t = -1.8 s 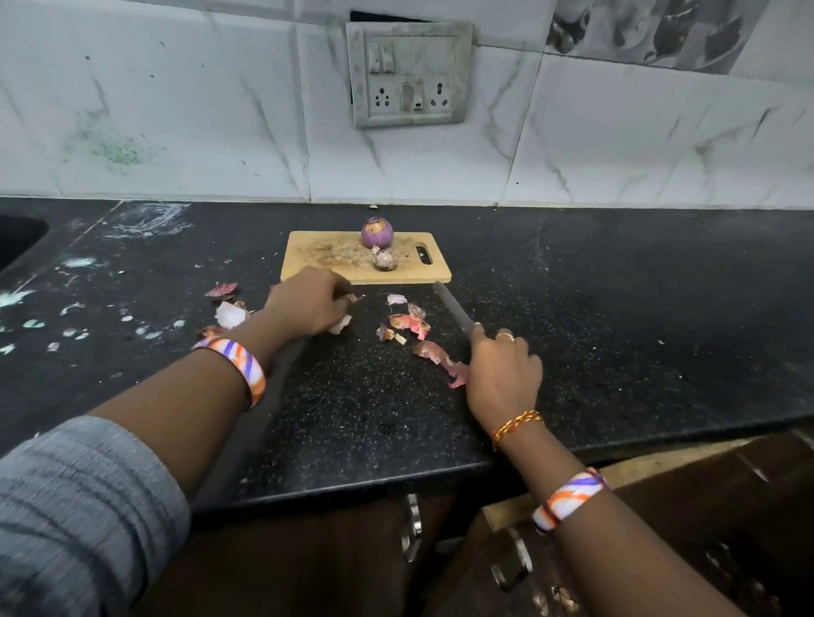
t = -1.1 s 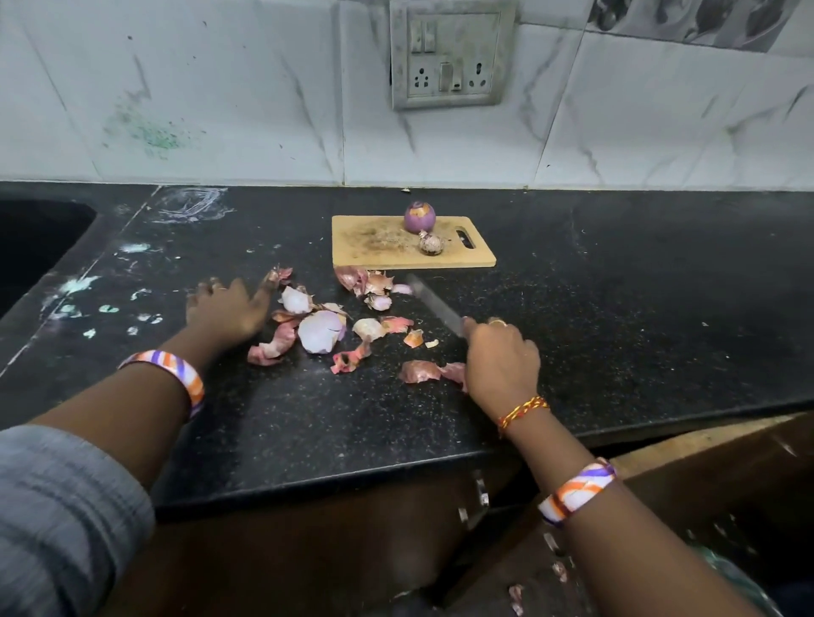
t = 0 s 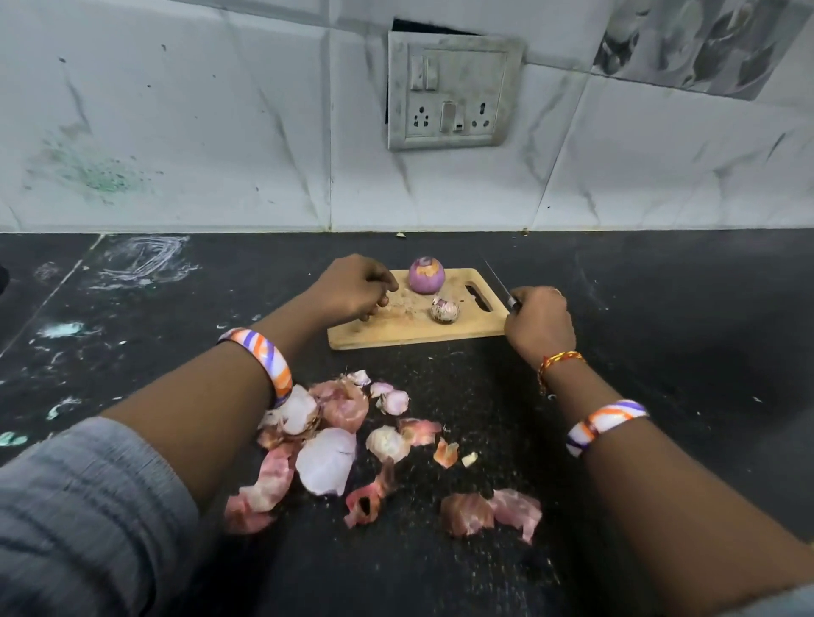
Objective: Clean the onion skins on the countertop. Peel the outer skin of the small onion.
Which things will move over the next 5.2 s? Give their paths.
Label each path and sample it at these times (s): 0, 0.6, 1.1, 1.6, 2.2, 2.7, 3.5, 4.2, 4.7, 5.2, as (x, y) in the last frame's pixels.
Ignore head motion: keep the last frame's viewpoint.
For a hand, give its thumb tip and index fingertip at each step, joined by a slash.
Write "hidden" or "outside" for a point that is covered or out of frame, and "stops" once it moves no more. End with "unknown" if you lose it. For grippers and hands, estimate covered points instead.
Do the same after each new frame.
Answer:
black-handled knife: (504, 290) (473, 289) stops
small onion: (444, 310) (444, 310) (444, 310) (444, 310) (446, 310) (437, 303) (432, 294) stops
pile of onion skins: (350, 445) (350, 445) (350, 445) (359, 448) (376, 453) stops
left hand: (372, 286)/(394, 290) (373, 290)/(384, 283) (333, 340)/(321, 348) (382, 373)/(388, 356) (448, 297)/(430, 303) (408, 293)/(418, 292) (419, 298)/(423, 300) (418, 298)/(425, 301) (414, 299)/(420, 303) (431, 298)/(428, 292)
right hand: (516, 314)/(509, 303) (489, 309)/(492, 294) (475, 405)/(504, 376) (386, 412)/(417, 379) (461, 322)/(464, 286) (429, 321)/(431, 288) (424, 313)/(423, 280) (426, 317)/(423, 284) (426, 318)/(424, 285) (418, 312)/(437, 285)

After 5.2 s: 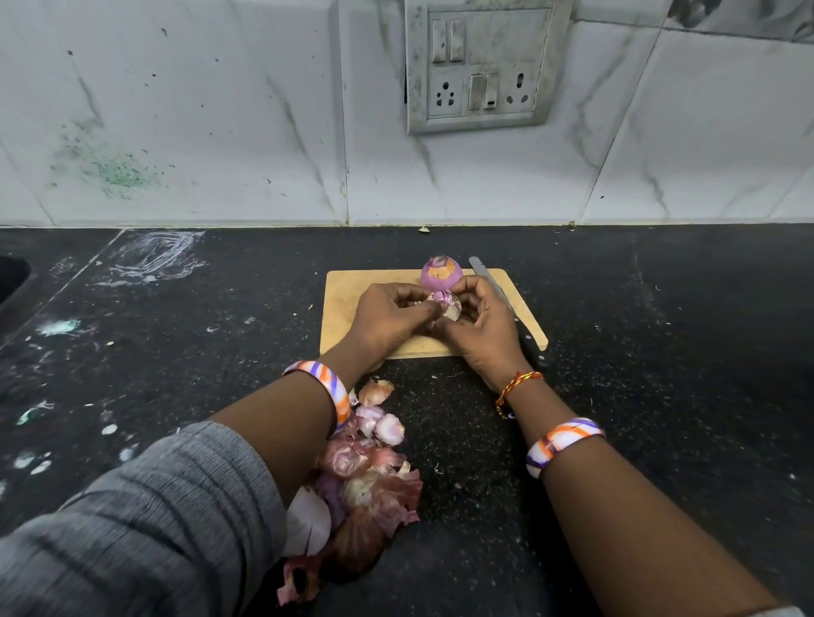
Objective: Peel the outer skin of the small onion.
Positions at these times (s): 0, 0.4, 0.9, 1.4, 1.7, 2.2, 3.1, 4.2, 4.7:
left hand: (441, 306)/(439, 298) (431, 304)/(433, 293) (424, 304)/(426, 302) (424, 305)/(428, 311) (420, 299)/(424, 303) (426, 308)/(427, 307) (426, 294)/(428, 301) (424, 293)/(429, 298) (421, 307)/(428, 314)
right hand: (423, 322)/(448, 290) (432, 316)/(438, 274) (423, 320)/(437, 282) (429, 321)/(438, 282) (431, 318)/(440, 277) (430, 322)/(438, 280) (432, 320)/(438, 275) (433, 324)/(435, 283) (432, 328)/(428, 286)

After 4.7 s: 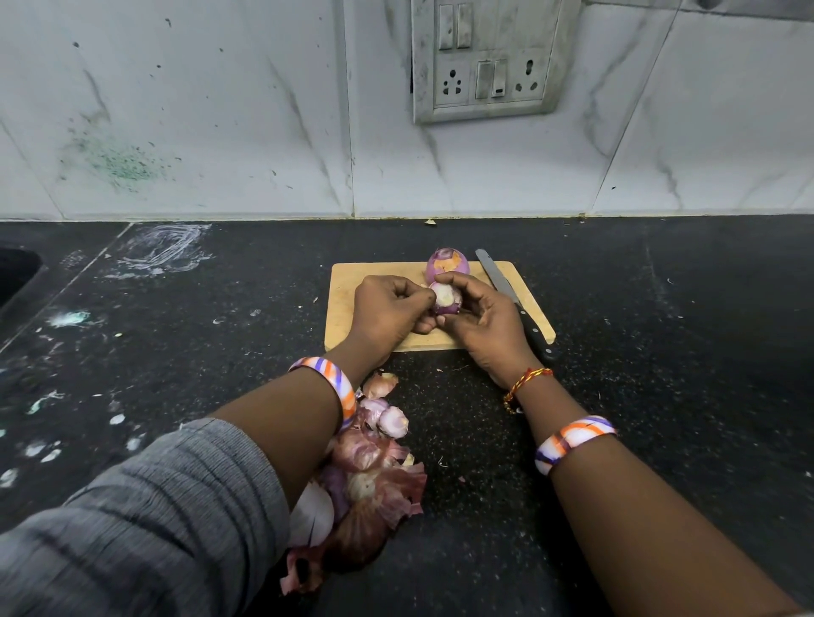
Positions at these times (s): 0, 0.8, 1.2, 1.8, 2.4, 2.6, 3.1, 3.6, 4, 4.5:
left hand: (426, 300)/(434, 306) (425, 298)/(431, 303) (435, 294)/(438, 295) (431, 304)/(435, 307) (433, 295)/(436, 301) (428, 298)/(433, 302) (428, 287)/(436, 286) (421, 296)/(430, 290) (406, 275)/(423, 278) (433, 286)/(439, 287)
right hand: (438, 321)/(434, 278) (440, 321)/(436, 282) (436, 317)/(441, 279) (436, 325)/(437, 287) (442, 315)/(442, 277) (441, 315)/(442, 280) (443, 301)/(443, 272) (436, 312)/(442, 274) stops

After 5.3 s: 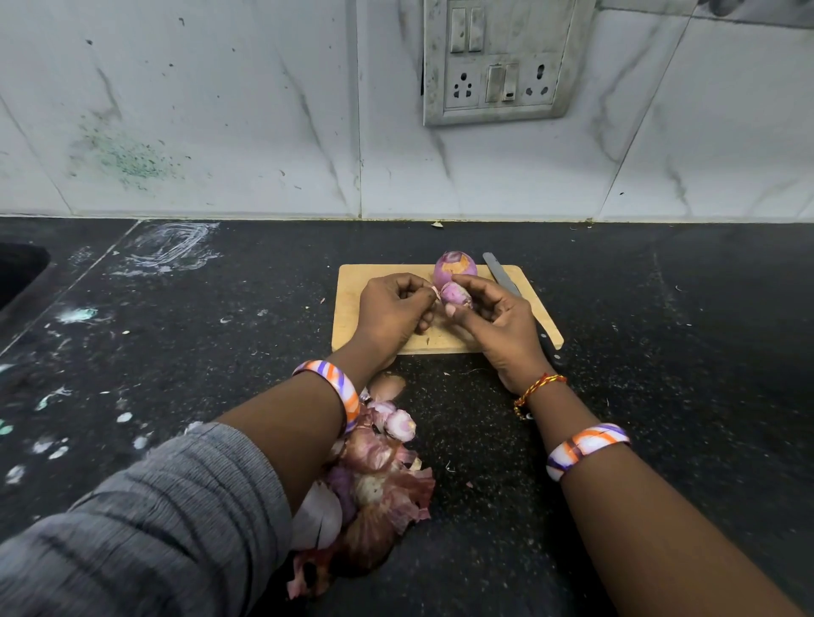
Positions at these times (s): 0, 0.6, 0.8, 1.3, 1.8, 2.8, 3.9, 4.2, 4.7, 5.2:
left hand: (427, 292)/(436, 297) (413, 282)/(424, 287) (416, 290)/(439, 289) (455, 307)/(452, 295) (442, 299)/(442, 285) (431, 306)/(424, 302) (443, 303)/(451, 303) (446, 308)/(451, 310) (445, 302)/(451, 305) (434, 301)/(444, 297)
right hand: (446, 310)/(450, 278) (475, 287)/(460, 285) (474, 287)/(462, 276) (470, 291)/(467, 275) (457, 314)/(458, 278) (459, 299)/(465, 279) (469, 289)/(456, 273) (465, 290)/(454, 270) (459, 294)/(451, 271) (469, 287)/(454, 273)

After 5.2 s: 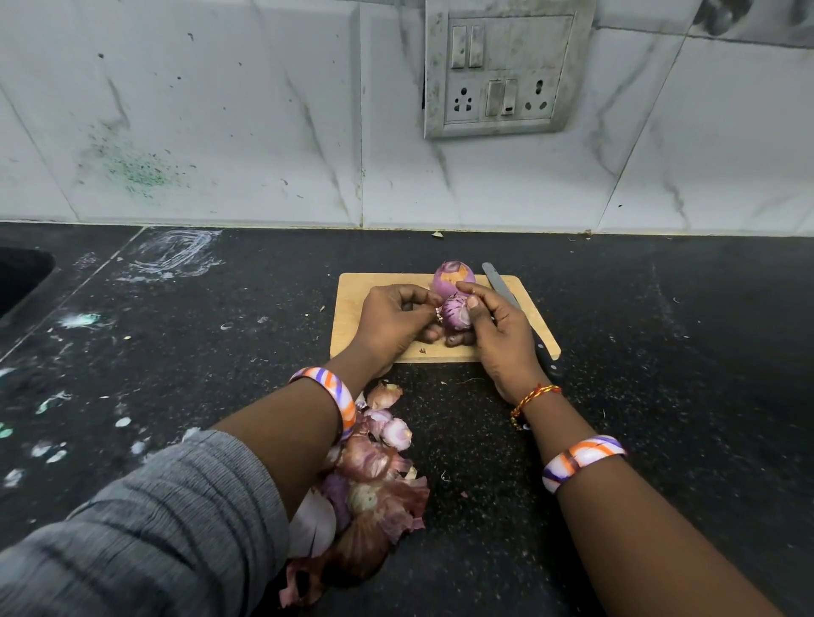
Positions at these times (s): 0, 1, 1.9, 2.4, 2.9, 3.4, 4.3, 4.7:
small onion: (457, 312) (459, 307) (469, 299) (477, 303) (469, 307) (461, 318) stops
left hand: (433, 310)/(442, 306) (434, 309)/(438, 311) (440, 305)/(426, 307) (445, 310)/(452, 304) (444, 310)/(446, 293) (445, 323)/(452, 309) stops
right hand: (467, 296)/(452, 282) (450, 330)/(456, 288) (484, 276)/(473, 271) (492, 286)/(475, 284) (483, 286)/(467, 291) (465, 290)/(455, 306) (475, 289)/(463, 311) (466, 295)/(454, 308)

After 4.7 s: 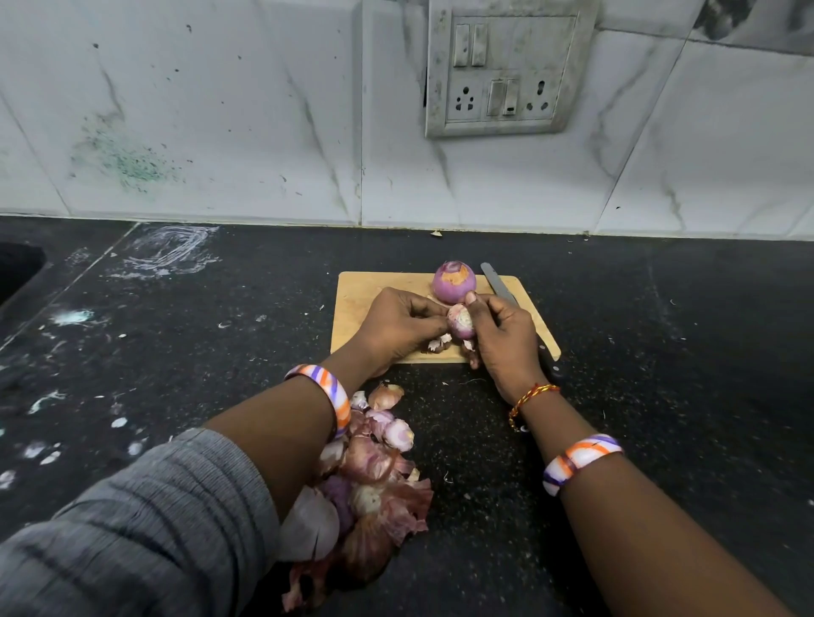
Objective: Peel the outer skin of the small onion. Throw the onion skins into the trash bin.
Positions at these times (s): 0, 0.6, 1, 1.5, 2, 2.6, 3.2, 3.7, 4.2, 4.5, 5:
small onion: (460, 321) (460, 324) (491, 296) (490, 293) (476, 309) (388, 297) (371, 309) stops
pile of onion skins: (364, 494) (364, 494) (364, 494) (364, 494) (364, 494) (364, 494) (326, 487) (275, 486) (200, 531) (171, 455) (148, 429)
left hand: (445, 325)/(450, 315) (452, 330)/(444, 331) (438, 307)/(442, 313) (476, 301)/(472, 306) (419, 298)/(419, 304) (323, 315)/(334, 308) (321, 468)/(322, 386) (310, 469)/(313, 413) (195, 368)/(245, 381) (176, 399)/(173, 409) (163, 380)/(163, 389)
right hand: (468, 296)/(456, 309) (464, 299)/(458, 315) (509, 281)/(481, 274) (488, 294)/(477, 287) (475, 304)/(463, 301) (401, 306)/(383, 301) (373, 375)/(371, 378) (298, 451)/(270, 436) (148, 464)/(168, 403) outside/(285, 509) (246, 414)/(322, 361)

